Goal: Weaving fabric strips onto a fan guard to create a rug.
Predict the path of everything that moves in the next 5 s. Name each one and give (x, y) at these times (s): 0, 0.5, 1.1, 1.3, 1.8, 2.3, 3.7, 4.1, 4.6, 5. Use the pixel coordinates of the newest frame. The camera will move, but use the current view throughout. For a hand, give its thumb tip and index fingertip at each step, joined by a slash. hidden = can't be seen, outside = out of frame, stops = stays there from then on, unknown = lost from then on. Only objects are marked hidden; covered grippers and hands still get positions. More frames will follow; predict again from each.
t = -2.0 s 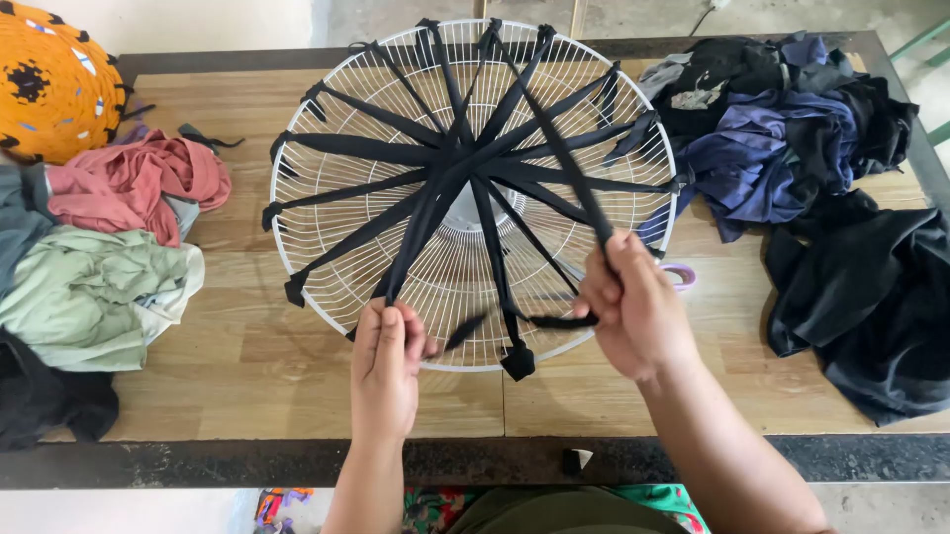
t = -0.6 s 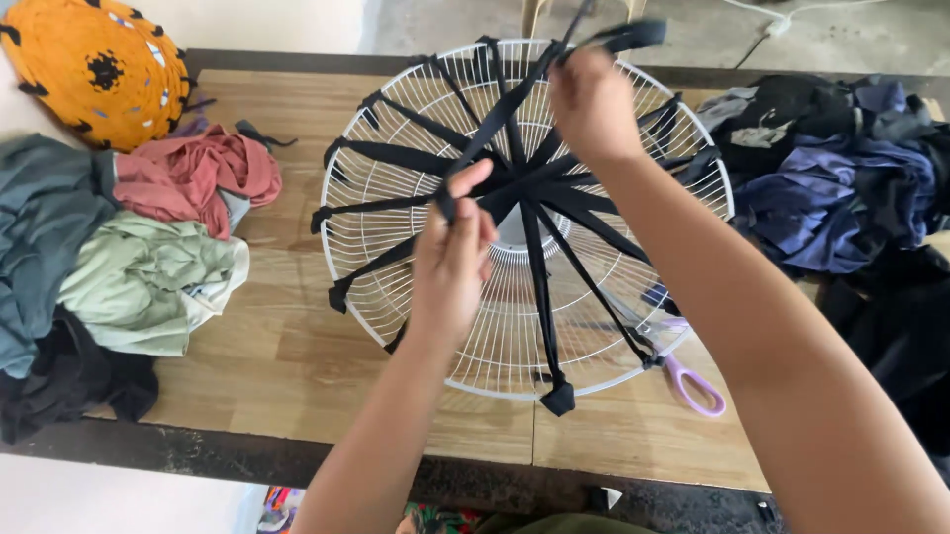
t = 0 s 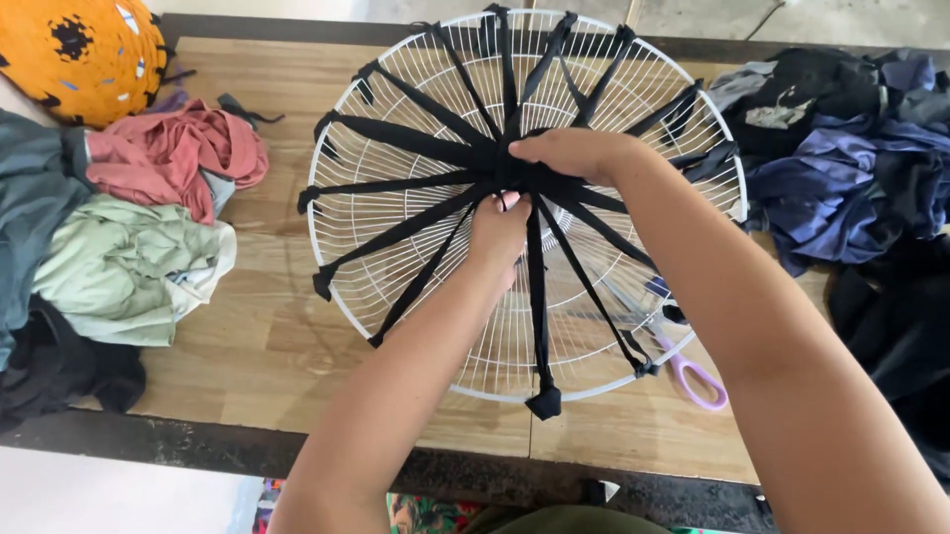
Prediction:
white wire fan guard with black fabric spokes: (525, 205) (530, 219) (558, 233) (548, 233) (530, 228) (523, 217) (537, 230) (537, 223) stops
long black fabric strip: (508, 160) (520, 168) (528, 211) (527, 228) (547, 206) (539, 237) (516, 261) (514, 259) (532, 232) (508, 260)
left hand: (528, 197)/(528, 192) (516, 212)/(502, 231) (515, 329)/(504, 349) (550, 379)/(533, 387) (502, 348)/(477, 302) (526, 353)/(518, 334) (535, 409)/(527, 406) (527, 412)/(528, 407) (511, 399)/(513, 398) (515, 402)/(511, 398)
right hand: (511, 149)/(509, 169) (543, 135)/(557, 144) (641, 373)/(631, 333) (557, 362)/(527, 348) (581, 310)/(576, 312) (627, 366)/(610, 379) (559, 398)/(570, 385) (558, 404)/(574, 393) (564, 374)/(563, 357) (541, 398)/(557, 387)

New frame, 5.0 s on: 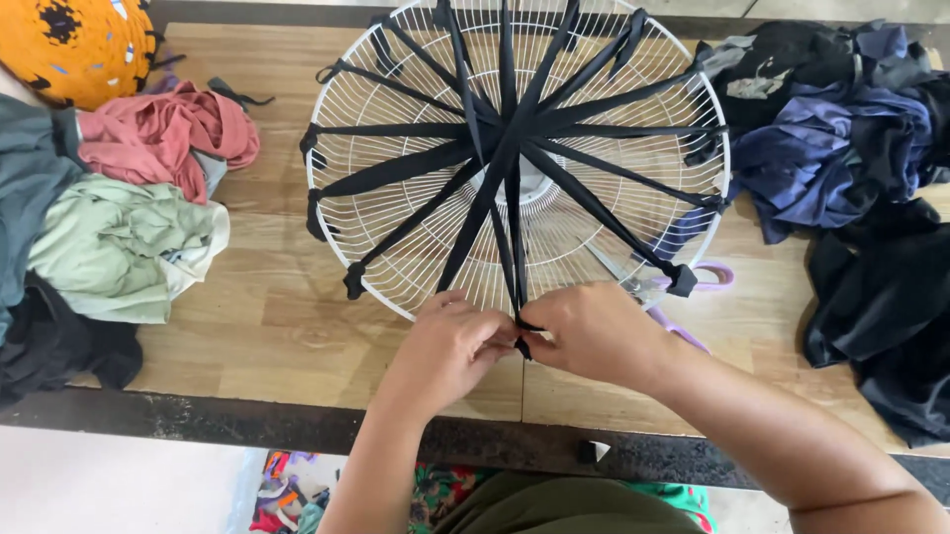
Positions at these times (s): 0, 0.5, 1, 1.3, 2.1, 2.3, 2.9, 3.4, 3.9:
long black fabric strip: (496, 215) (508, 204) (502, 204) (518, 194) (520, 196) (515, 196) (526, 187) (528, 191) (523, 194)
left hand: (503, 348)/(499, 343) (524, 352)/(510, 348) (521, 349)/(515, 346) (535, 355)/(517, 341) (526, 357)/(513, 350) (527, 356)/(513, 350) (540, 352)/(524, 339) (528, 359)/(508, 357) (518, 341)/(514, 338)
right hand: (527, 344)/(543, 334) (537, 337)/(542, 324) (541, 335)/(553, 327) (548, 318)/(547, 306) (546, 314)/(549, 304) (549, 328)/(531, 310) (567, 294)/(560, 297) (558, 291)/(555, 294) (528, 355)/(530, 318)

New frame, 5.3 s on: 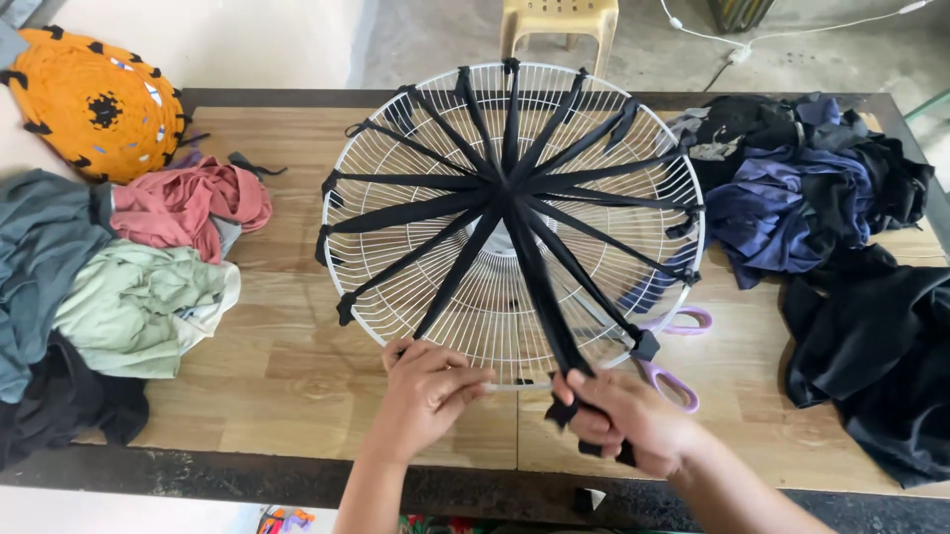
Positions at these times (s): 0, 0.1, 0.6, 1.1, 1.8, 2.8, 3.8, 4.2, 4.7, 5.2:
white wire fan guard with black fabric spokes: (512, 223) (515, 225) (521, 223) (520, 226) (516, 223) (521, 205) (523, 212) (527, 204) stops
long black fabric strip: (522, 245) (524, 246) (518, 242) (518, 244) (519, 229) (529, 216) (513, 256) (513, 250) (509, 224) (511, 222)
left hand: (485, 387)/(490, 376) (481, 386)/(482, 376) (483, 385)/(481, 373) (512, 401)/(533, 378) (554, 322)/(536, 257) (529, 369)/(533, 359) (526, 165)/(509, 171) (537, 130)/(515, 156) (483, 160)/(474, 154) (474, 145)/(467, 158)
right hand: (573, 368)/(571, 397) (559, 386)/(557, 414) (539, 403)/(531, 428) (542, 404)/(536, 434) (546, 398)/(557, 433) (580, 364)/(561, 394) (540, 385)/(537, 421) stops

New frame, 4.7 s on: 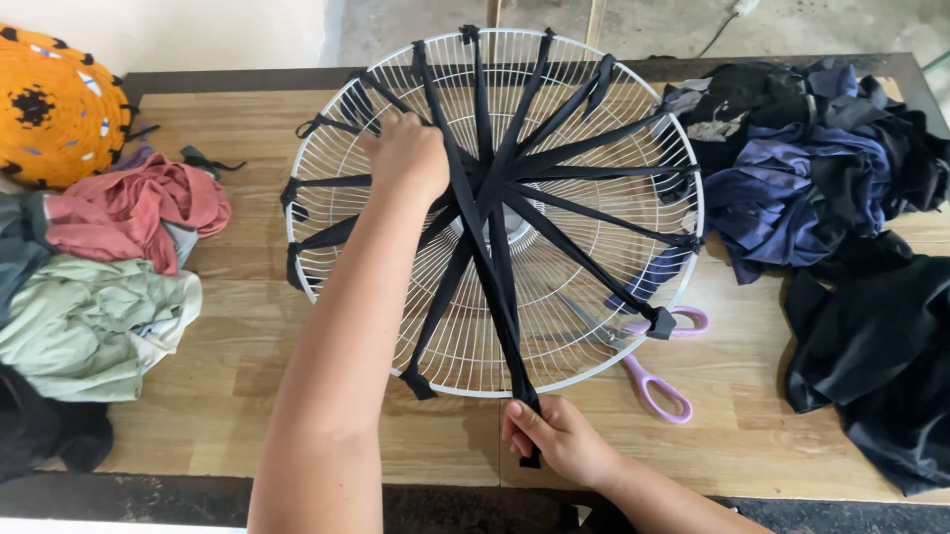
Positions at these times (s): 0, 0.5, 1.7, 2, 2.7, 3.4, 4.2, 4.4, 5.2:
white wire fan guard with black fabric spokes: (494, 211) (494, 210) (495, 210) (493, 212) (486, 228) (487, 229) (491, 227) (492, 227) (501, 227)
long black fabric strip: (473, 230) (475, 228) (494, 227) (494, 230) (476, 239) (477, 242) (478, 241) stops
left hand: (442, 156)/(433, 149) (431, 140)/(425, 154) (505, 127)/(486, 145) (522, 155)/(486, 194) (479, 402)/(477, 375) (490, 420)/(510, 384) (505, 415)/(520, 398) (503, 413)/(512, 398) (493, 415)/(510, 396)
right hand: (512, 406)/(513, 441) (511, 405)/(511, 442) (507, 407)/(509, 439) (507, 409)/(507, 442) (505, 412)/(502, 438) (496, 413)/(503, 440) (513, 417)/(516, 440) (511, 415)/(512, 435) (501, 430)/(511, 434)

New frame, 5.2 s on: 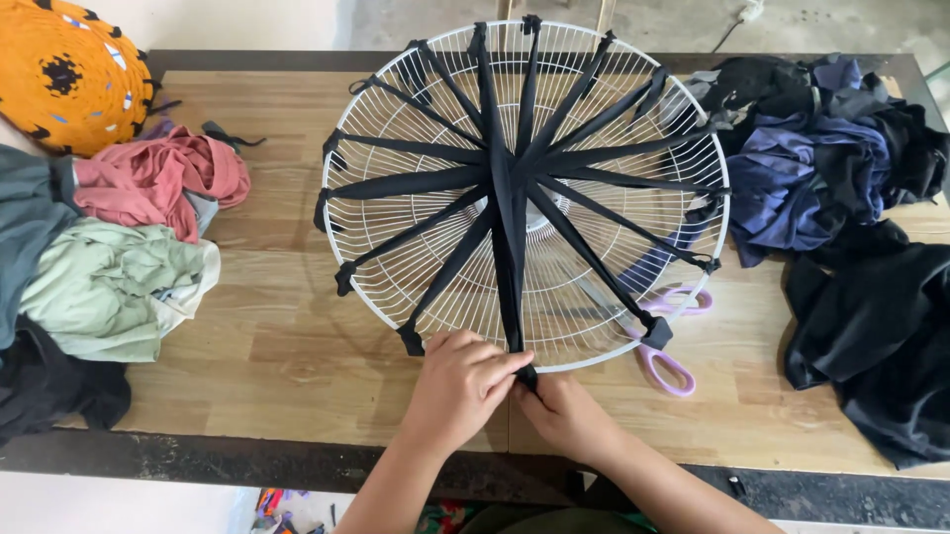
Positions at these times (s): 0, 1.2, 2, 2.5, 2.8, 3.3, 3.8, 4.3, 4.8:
left hand: (512, 374)/(529, 355) (522, 374)/(532, 358) (520, 371)/(524, 329) (506, 364)/(501, 318) (507, 364)/(504, 294) (518, 372)/(508, 323) (519, 374)/(510, 343) (506, 366)/(498, 329) (505, 374)/(499, 326)
right hand: (517, 394)/(526, 399) (531, 371)/(536, 368) (535, 345)/(524, 335) (525, 344)/(522, 340) (519, 339)/(532, 340) (543, 332)/(528, 324) (532, 357)/(524, 348) (521, 355)/(519, 338) (521, 364)/(521, 353)

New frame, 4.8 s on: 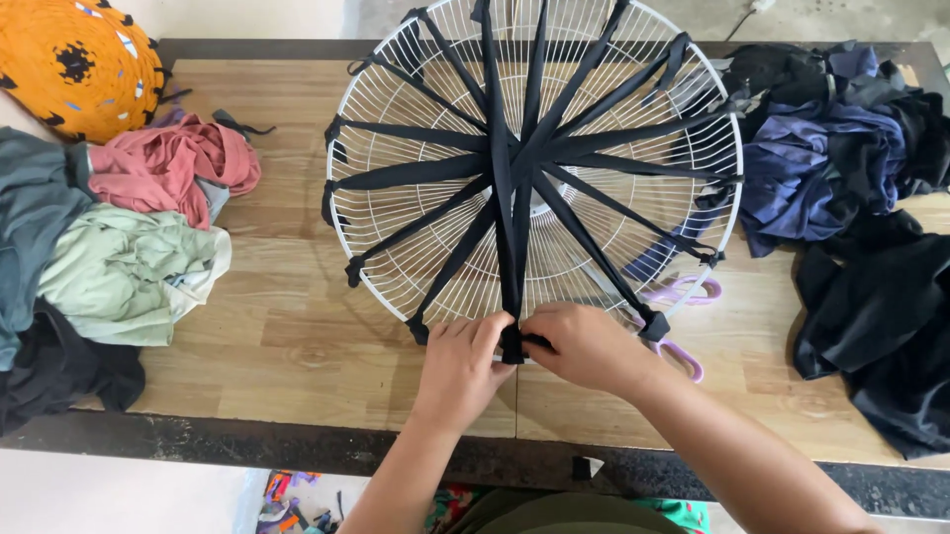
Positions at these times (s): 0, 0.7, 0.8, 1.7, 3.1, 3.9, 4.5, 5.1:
long black fabric strip: (502, 185) (511, 184) (511, 184) (504, 186) (518, 199) (514, 202) (520, 207) (521, 208)
left hand: (511, 365)/(507, 316) (507, 366)/(510, 311) (511, 364)/(508, 313) (512, 332)/(503, 324) (534, 340)/(519, 345) (540, 339)/(536, 337) (549, 337)/(543, 339) (549, 337)/(541, 335)
right hand: (527, 354)/(528, 344) (521, 328)/(519, 320) (521, 325)/(524, 320) (546, 307)/(536, 293) (550, 354)/(554, 338) (563, 352)/(565, 334) (586, 333)/(581, 327) (580, 339)/(579, 324)

